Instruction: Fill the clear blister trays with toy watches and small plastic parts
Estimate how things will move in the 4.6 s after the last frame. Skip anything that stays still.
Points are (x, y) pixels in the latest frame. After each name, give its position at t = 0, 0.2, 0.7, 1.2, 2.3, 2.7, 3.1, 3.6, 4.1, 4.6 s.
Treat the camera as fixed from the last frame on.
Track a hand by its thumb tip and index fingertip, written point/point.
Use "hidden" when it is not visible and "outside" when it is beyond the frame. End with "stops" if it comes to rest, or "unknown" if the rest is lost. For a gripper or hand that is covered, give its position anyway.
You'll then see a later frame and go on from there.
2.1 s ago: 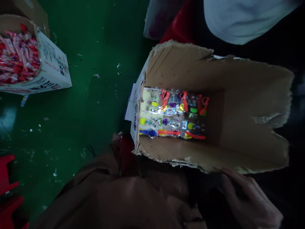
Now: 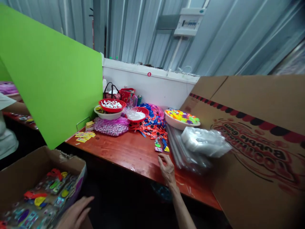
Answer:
stack of clear blister trays: (131, 113) (131, 113) (131, 113) (130, 111) (129, 112) (133, 114) (122, 145) (117, 167) (114, 167) (109, 166)
right hand: (159, 157)/(158, 156) (163, 163)/(161, 161) (147, 140)/(146, 141) (129, 112)/(130, 109) (129, 117)/(131, 116) (139, 113)/(140, 113) (129, 156)/(128, 156) (130, 160)/(130, 158) (125, 159)/(125, 162) (122, 158)/(123, 163)

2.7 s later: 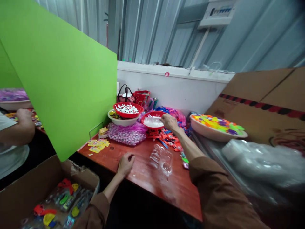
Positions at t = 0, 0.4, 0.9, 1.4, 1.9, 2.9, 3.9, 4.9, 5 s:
stack of clear blister trays: (154, 121) (148, 166) (144, 200) (139, 201) (133, 200) (145, 201) (136, 162) (138, 159) (138, 160)
clear blister tray: hidden hidden hidden hidden hidden (152, 182) (168, 153) stops
left hand: (135, 156)/(135, 156) (136, 162)/(133, 155) (137, 185)/(134, 172) (144, 196)/(139, 183) (134, 184)/(130, 176) (132, 186)/(151, 181) (125, 151)/(136, 148) (131, 148)/(127, 145) (131, 148)/(127, 145)
right hand: (160, 119)/(162, 119) (156, 181)/(154, 180) (157, 186)/(156, 182) (150, 184)/(149, 187) (148, 185)/(150, 192) (159, 176)/(158, 172) (172, 140)/(177, 135) (199, 171)/(195, 170) (198, 171)/(195, 171)

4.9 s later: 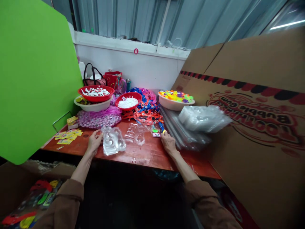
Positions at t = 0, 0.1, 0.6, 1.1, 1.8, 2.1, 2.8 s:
filled blister tray with blue toy watch: (159, 129) (159, 129) (160, 144) (161, 148) (160, 148) (160, 150) (139, 189)
left hand: (105, 132)/(101, 130) (105, 132)/(102, 131) (104, 134)/(102, 131) (101, 137)/(99, 133) (149, 155)/(144, 150) (154, 148)/(151, 150) (128, 189)/(129, 179)
right hand: (164, 137)/(161, 137) (163, 137)/(161, 137) (166, 155)/(164, 155) (175, 159)/(173, 157) (169, 145)/(171, 143) (168, 149)/(168, 147) (153, 187)/(151, 180)

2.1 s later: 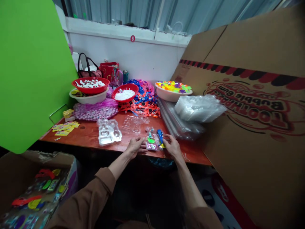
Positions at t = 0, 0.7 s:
filled blister tray with blue toy watch: (155, 139) (132, 173)
left hand: (147, 137)/(146, 139) (120, 173)/(123, 164)
right hand: (163, 139)/(163, 136) (144, 171)/(143, 165)

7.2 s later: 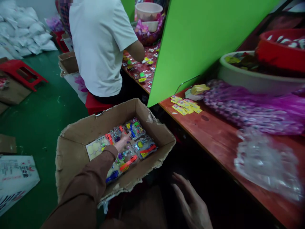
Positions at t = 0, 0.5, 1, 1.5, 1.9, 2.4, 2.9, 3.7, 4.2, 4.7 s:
stack of clear blister trays: (267, 164) (267, 164) (267, 164) (267, 164) (275, 160) (275, 171) outside outside (291, 202) (304, 204)
right hand: (174, 187)/(173, 176) (173, 189)/(170, 179) (176, 195)/(172, 184) outside outside/(298, 178) outside outside outside unknown

